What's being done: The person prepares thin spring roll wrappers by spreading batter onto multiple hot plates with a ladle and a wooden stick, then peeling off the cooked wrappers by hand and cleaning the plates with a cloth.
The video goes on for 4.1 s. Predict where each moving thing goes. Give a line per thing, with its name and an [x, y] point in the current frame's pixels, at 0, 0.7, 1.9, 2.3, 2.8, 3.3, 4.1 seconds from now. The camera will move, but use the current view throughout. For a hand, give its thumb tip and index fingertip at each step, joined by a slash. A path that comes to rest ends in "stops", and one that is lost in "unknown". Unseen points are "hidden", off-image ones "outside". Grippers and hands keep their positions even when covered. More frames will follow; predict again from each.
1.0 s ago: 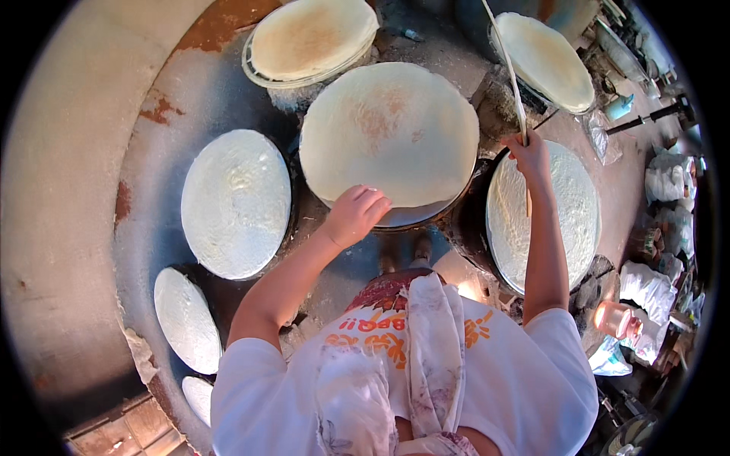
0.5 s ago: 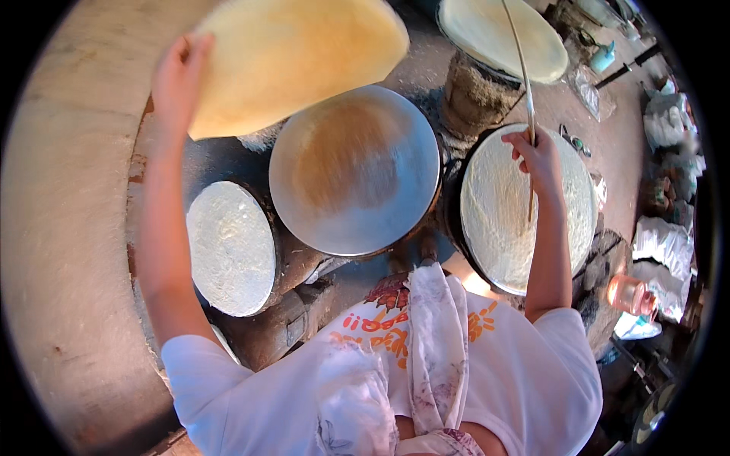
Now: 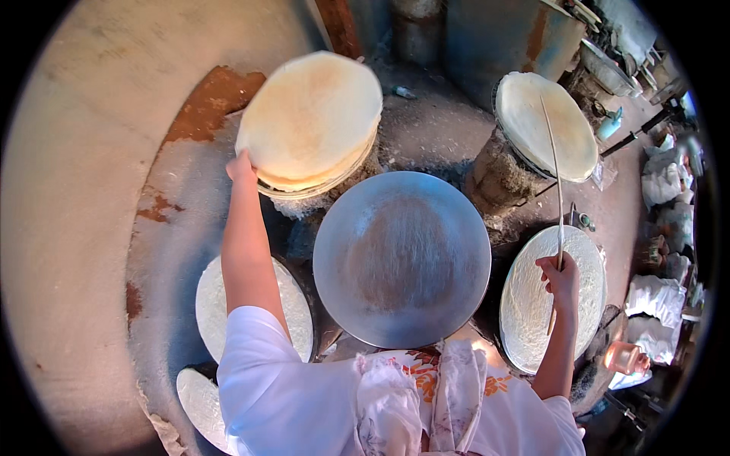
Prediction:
thin round cooked wrapper: [310, 117] [338, 145] stops
long flat wooden stick: [560, 205] [479, 213] outside outside outside outside outside
left hand: [241, 144]/[241, 146] [242, 154]/[236, 163] outside outside outside outside outside
right hand: [544, 261]/[544, 262] [489, 282]/[492, 290] outside outside outside outside outside

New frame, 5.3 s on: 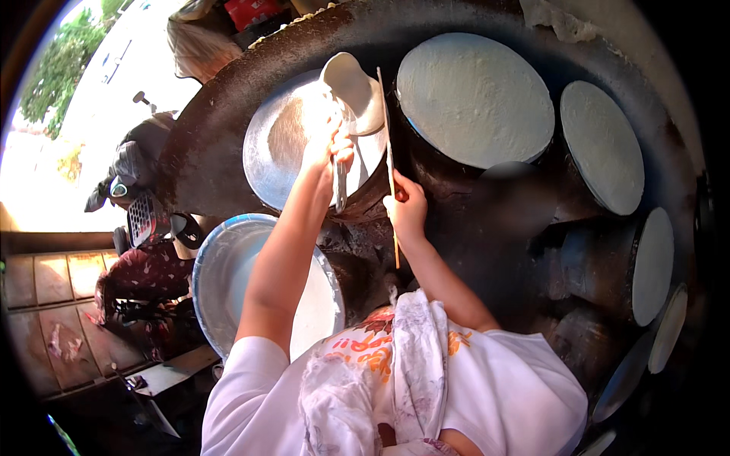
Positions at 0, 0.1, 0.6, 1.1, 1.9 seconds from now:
long flat wooden stick: [389, 163] [382, 155] [385, 144] [335, 144] [298, 130]
metal ladle: [340, 123] [339, 116] [289, 107] [247, 140] [243, 168]
left hand: [332, 118]/[331, 126] [334, 108]/[331, 107] [288, 103]/[286, 119] [254, 136]/[252, 151] [248, 185]/[257, 204]
right hand: [386, 199]/[391, 173] [383, 188]/[387, 163] [385, 174]/[385, 164] [355, 150]/[356, 141] [335, 149]/[322, 140]

